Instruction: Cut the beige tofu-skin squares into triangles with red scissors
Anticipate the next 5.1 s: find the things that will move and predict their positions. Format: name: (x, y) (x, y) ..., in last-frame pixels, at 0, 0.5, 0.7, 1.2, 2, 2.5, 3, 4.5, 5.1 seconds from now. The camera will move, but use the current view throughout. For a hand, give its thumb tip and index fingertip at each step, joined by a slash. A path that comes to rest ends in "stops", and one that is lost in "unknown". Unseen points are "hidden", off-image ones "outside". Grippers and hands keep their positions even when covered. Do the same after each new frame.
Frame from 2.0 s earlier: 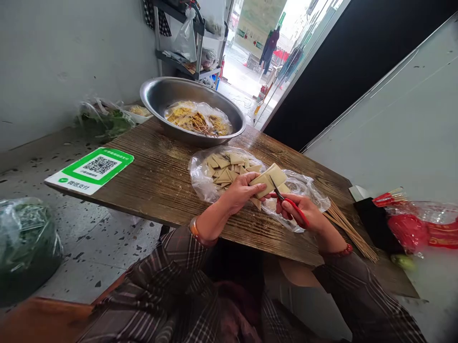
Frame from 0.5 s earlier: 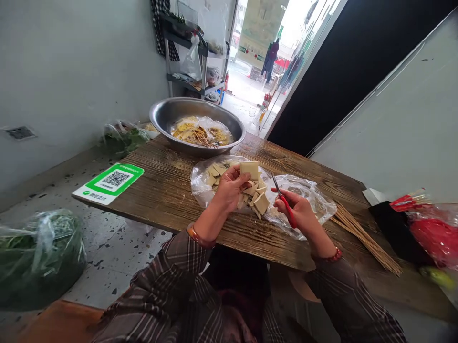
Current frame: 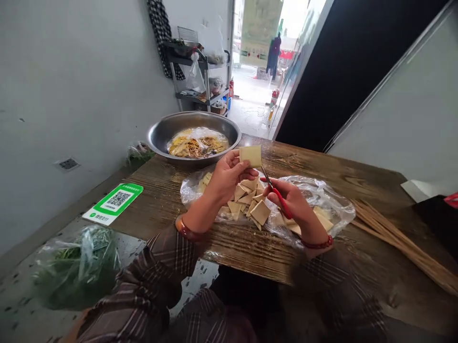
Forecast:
red-handled scissors: (276, 192) (274, 197) (273, 197) (271, 197) (271, 197) (271, 200) (271, 201) (270, 201) (274, 200)
beige tofu-skin piece: (250, 156) (253, 171) (254, 172) (253, 172) (253, 174) (252, 175) (253, 180) (256, 185) (242, 177)
left hand: (253, 163)/(247, 158) (256, 175)/(251, 169) (256, 175)/(249, 172) (257, 177)/(248, 174) (257, 177)/(249, 175) (256, 180)/(248, 177) (257, 182)/(250, 181) (259, 183)/(254, 189) (247, 179)/(243, 184)
right hand: (264, 194)/(259, 180) (265, 200)/(256, 193) (266, 200)/(254, 196) (266, 201)/(254, 198) (265, 199)/(254, 200) (261, 207)/(255, 200) (260, 206)/(257, 201) (258, 205)/(257, 205) (261, 199)/(260, 202)

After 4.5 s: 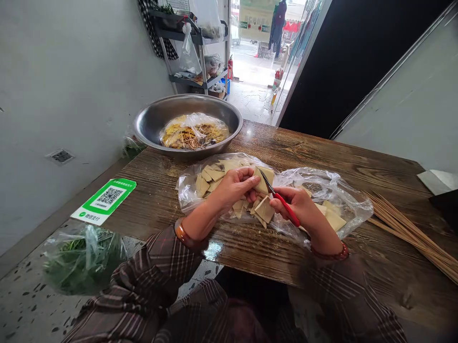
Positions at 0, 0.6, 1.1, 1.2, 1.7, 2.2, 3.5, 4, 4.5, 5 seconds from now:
red-handled scissors: (278, 197) (282, 196) (297, 181) (296, 180) (298, 180) (289, 184) (278, 191) (274, 196) stops
beige tofu-skin piece: (263, 180) (246, 170) hidden hidden hidden hidden hidden hidden hidden hidden
beige tofu-skin square: (265, 211) (265, 211) (265, 211) (265, 211) (270, 205) (261, 183) (251, 163) (253, 166) stops
left hand: (266, 178)/(259, 184) (251, 173)/(247, 178) (259, 185)/(260, 171) (267, 201)/(270, 186) (275, 205)/(274, 206) (264, 180)/(255, 178) (256, 167)/(249, 168) (258, 168)/(251, 171) (260, 171)/(252, 173) (259, 173)/(252, 175)
right hand: (264, 203)/(263, 201) (268, 196)/(266, 197) (289, 177)/(281, 177) (288, 177)/(280, 177) (290, 175)/(282, 175) (283, 180)/(272, 181) (269, 196)/(262, 184) (265, 205)/(256, 193) (266, 204)/(256, 194) (266, 206)/(260, 195)

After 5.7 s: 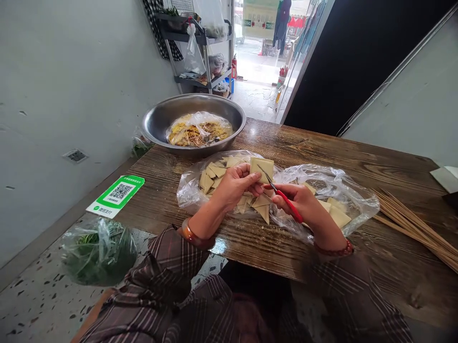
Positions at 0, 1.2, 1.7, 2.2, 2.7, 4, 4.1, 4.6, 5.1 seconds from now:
red-handled scissors: (280, 194) (279, 196) (280, 196) (288, 186) (309, 175) (345, 167) (349, 166) (298, 189) (286, 191)
beige tofu-skin square: (262, 171) (266, 181) (265, 180) (255, 172) hidden hidden hidden hidden hidden
beige tofu-skin piece: hidden hidden hidden hidden hidden (302, 186) (299, 186) (263, 152) (263, 158)
left hand: (267, 175)/(262, 177) (270, 176)/(263, 182) (269, 176)/(264, 183) (259, 168)/(255, 172) (246, 168)/(249, 159) (295, 188)/(295, 190) (289, 184)/(292, 187) (251, 159)/(253, 152) (254, 167)/(255, 161)
right hand: (268, 200)/(261, 190) (264, 202)/(267, 190) (266, 200)/(269, 177) (277, 187)/(281, 167) (302, 171)/(301, 158) (345, 157)/(331, 153) (349, 157)/(332, 152) (291, 194)/(277, 185) (275, 196)/(266, 189)

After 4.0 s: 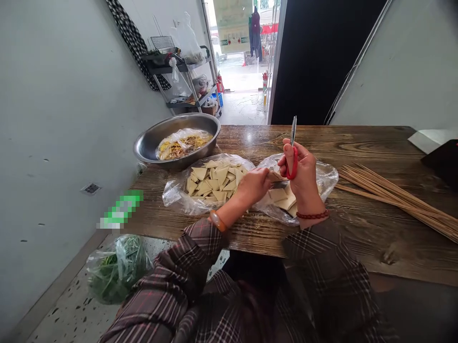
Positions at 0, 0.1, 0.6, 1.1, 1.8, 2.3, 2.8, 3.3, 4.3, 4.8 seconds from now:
red-handled scissors: (292, 152) (293, 150) (256, 177) (250, 181) (248, 180) (251, 181) (250, 181) (249, 180) (249, 181) (247, 185)
beige tofu-skin piece: (273, 175) (268, 176) (227, 152) (228, 158) (229, 161) (228, 161) (226, 166) (228, 169) (216, 158) (222, 160)
left hand: (266, 178)/(269, 180) (259, 175)/(262, 178) (218, 160)/(219, 155) (221, 167)/(222, 161) (224, 169)/(224, 165) (224, 169)/(225, 164) (227, 166)/(228, 164) (230, 169)/(231, 167) (217, 162)/(217, 162) (222, 164)/(222, 166)
right hand: (284, 143)/(282, 142) (285, 143)/(282, 141) (246, 181)/(244, 178) (238, 186)/(238, 183) (238, 182)/(237, 181) (238, 183)/(239, 181) (237, 185)/(239, 182) (236, 181)/(239, 186) (238, 186)/(239, 181) (235, 191)/(235, 185)

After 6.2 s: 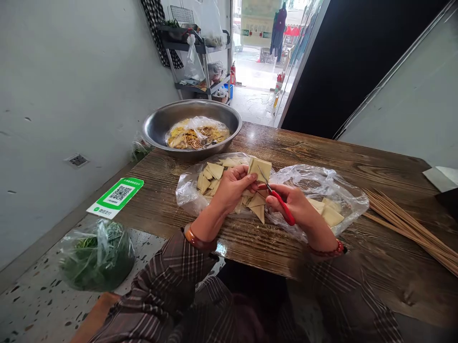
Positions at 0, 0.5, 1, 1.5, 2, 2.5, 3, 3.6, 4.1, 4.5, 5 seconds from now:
red-handled scissors: (275, 195) (274, 196) (275, 193) (275, 196) (275, 197) (271, 206) (288, 183) (284, 183) (293, 175) stops
beige tofu-skin piece: (260, 170) (257, 171) (261, 175) (260, 180) (257, 186) hidden hidden hidden hidden hidden hidden
beige tofu-skin square: hidden hidden hidden hidden hidden hidden (264, 175) (246, 160) (270, 180) (273, 176) (269, 174)
left hand: (262, 174)/(258, 177) (256, 168)/(253, 172) (263, 173)/(259, 178) (262, 174)/(257, 181) (262, 178)/(253, 185) (237, 164)/(239, 159) (259, 176)/(266, 176) (246, 158)/(246, 161) (270, 185)/(270, 170) (271, 179)/(269, 173) (270, 175)/(264, 176)
right hand: (262, 200)/(256, 192) (260, 199)/(258, 193) (259, 200)/(261, 192) (260, 201)/(265, 201) (259, 201)/(269, 207) (262, 212)/(258, 205) (282, 181)/(273, 181) (277, 184)/(271, 181) (278, 182)/(280, 167) (279, 177)/(282, 163) (283, 177)/(284, 162)

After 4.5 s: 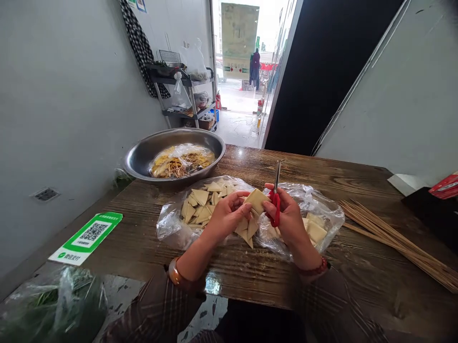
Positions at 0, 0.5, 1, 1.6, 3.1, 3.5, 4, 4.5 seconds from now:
red-handled scissors: (275, 195) (277, 197) (258, 221) stops
beige tofu-skin square: (257, 201) (253, 200) (231, 186) (239, 191) (244, 195) (247, 202) (243, 205) (238, 202)
left hand: (255, 205)/(253, 198) (253, 202)/(249, 202) (231, 191)/(228, 191) (240, 195)/(236, 196) (242, 198)/(241, 200) (244, 198)/(242, 199) (243, 199)/(241, 202) (238, 197)/(235, 199)
right hand: (262, 202)/(265, 187) (265, 202)/(267, 187) (249, 229)/(242, 218) (249, 228)/(242, 216) (247, 224)/(243, 216) (246, 226)/(249, 224) (245, 226)/(255, 231) (250, 220)/(253, 225)

